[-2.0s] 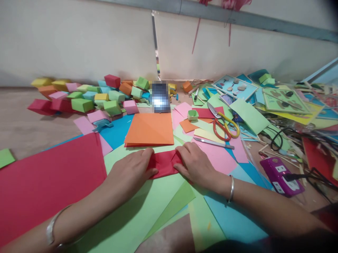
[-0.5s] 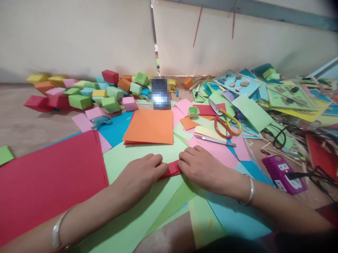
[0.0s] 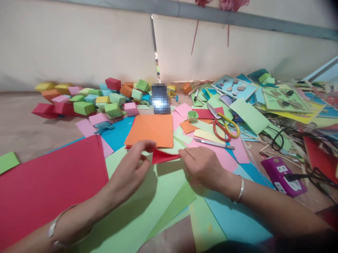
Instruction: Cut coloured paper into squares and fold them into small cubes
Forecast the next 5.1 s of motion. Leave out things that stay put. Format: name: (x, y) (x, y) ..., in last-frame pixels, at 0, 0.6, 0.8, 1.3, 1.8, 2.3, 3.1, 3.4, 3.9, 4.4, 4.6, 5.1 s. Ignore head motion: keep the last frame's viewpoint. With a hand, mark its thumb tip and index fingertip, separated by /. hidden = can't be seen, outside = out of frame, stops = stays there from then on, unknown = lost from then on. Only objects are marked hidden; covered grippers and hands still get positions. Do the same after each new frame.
folded red paper: (164, 157) (155, 158) (166, 163) (171, 170) (173, 172) (167, 185) (167, 191) (167, 195) (170, 197) (171, 200) (169, 185) (168, 142)
left hand: (149, 162)/(155, 156) (163, 156)/(168, 152) (170, 166)/(174, 170) (176, 173)/(177, 182) (173, 171)/(178, 183) (167, 170)/(166, 178) (169, 173)/(169, 179) (168, 169)/(165, 179) (173, 173)/(170, 172) (176, 185)/(176, 177) (172, 177)/(173, 186) (172, 175)/(173, 164)
right hand: (184, 158)/(180, 159) (174, 171)/(168, 168) (183, 164)/(173, 161) (176, 165)/(178, 170) (180, 163)/(181, 168) (174, 174)/(178, 180) (174, 178)/(175, 173) (172, 173)/(173, 179) (178, 167)/(183, 181) (181, 168)/(178, 177) (179, 167)/(175, 172) (189, 157)/(188, 166)

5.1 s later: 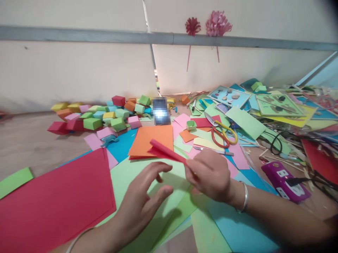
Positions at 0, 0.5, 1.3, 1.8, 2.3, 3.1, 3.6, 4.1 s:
folded red paper: (168, 153) (165, 168) (180, 179) (177, 173) (176, 171) (180, 178) (180, 179) (176, 174)
left hand: (172, 183)/(173, 173) (171, 174)/(180, 166) (169, 186)/(184, 171) (170, 179)/(182, 172) (167, 179)/(178, 168) (173, 186)/(186, 176) (172, 184)/(185, 178) (172, 181)/(182, 173)
right hand: (187, 166)/(187, 174) (174, 187)/(175, 185) (191, 171)/(193, 180) (186, 175)/(184, 175) (183, 174)/(186, 174) (191, 169)/(193, 177) (186, 170)/(186, 178) (182, 169)/(183, 173)

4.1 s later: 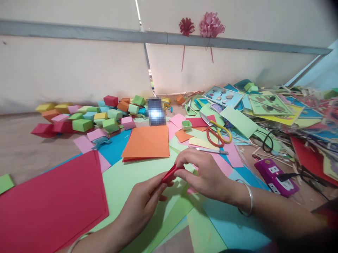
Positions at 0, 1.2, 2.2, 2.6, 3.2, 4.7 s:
folded red paper: (171, 174) (169, 173) (166, 166) (166, 166) (167, 168) (169, 172)
left hand: (166, 182)/(177, 173) (160, 174)/(164, 182) (159, 166)/(158, 170) (159, 166)/(158, 171) (160, 168)/(160, 173) (156, 180)/(164, 177)
right hand: (177, 169)/(178, 173) (176, 164)/(170, 166) (178, 158)/(176, 157) (178, 155)/(176, 158) (180, 151)/(179, 155) (175, 168)/(174, 171)

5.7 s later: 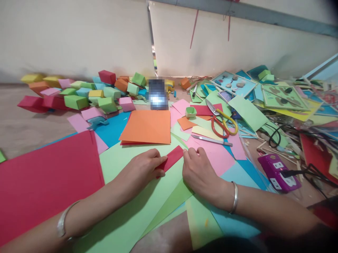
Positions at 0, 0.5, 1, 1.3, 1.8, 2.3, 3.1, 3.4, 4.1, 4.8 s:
left hand: (160, 168)/(165, 166) (142, 188)/(159, 178) (143, 190)/(152, 188) (142, 197)/(159, 185) (137, 195)/(158, 186) (142, 207)/(164, 187) (137, 193)/(169, 170) (145, 192)/(174, 168) (150, 189)/(176, 162) (158, 186)/(177, 165)
right hand: (191, 165)/(190, 168) (189, 164)/(191, 170) (170, 172)/(165, 169) (187, 157)/(182, 155) (184, 158)/(180, 158) (172, 173)/(178, 182) (178, 160)/(179, 171) (172, 167)/(176, 171) (175, 168)/(175, 169) (175, 168)/(179, 171)

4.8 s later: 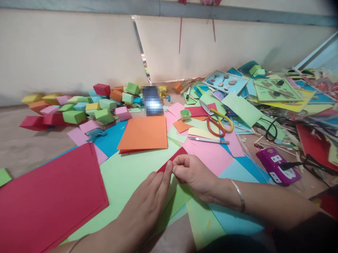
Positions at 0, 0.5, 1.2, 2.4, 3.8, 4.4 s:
folded red paper: (171, 161) (172, 161) (168, 167) (160, 158) (168, 166) (170, 160)
left hand: (158, 191)/(172, 169) (157, 183)/(171, 157) (155, 166)/(161, 150) (151, 152)/(154, 143) (159, 174)/(161, 162) (150, 165)/(165, 163)
right hand: (172, 171)/(175, 174) (170, 168)/(174, 169) (174, 170)/(176, 173) (176, 155)/(171, 158) (188, 166)/(178, 154) (191, 153)/(180, 148)

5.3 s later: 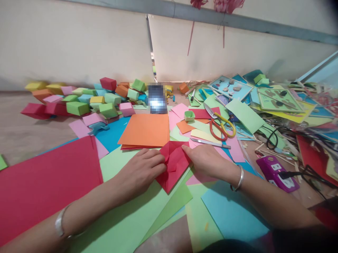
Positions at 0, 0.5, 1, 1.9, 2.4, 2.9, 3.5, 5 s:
folded red paper: (173, 165) (171, 161) (168, 157) (168, 162) (168, 162) (172, 175) (163, 193) (167, 176)
left hand: (156, 166)/(161, 175) (177, 200)/(167, 183) (157, 173)/(162, 174) (148, 176)/(136, 173) (148, 178)/(150, 167) (157, 172)/(163, 184) (158, 169)/(165, 174) (139, 210)/(146, 211)
right hand: (194, 157)/(187, 152) (198, 161)/(191, 159) (188, 168)/(186, 168) (193, 165)/(194, 160) (196, 161)/(192, 161) (187, 158)/(183, 166) (178, 171)/(169, 173) (181, 172)/(188, 163)

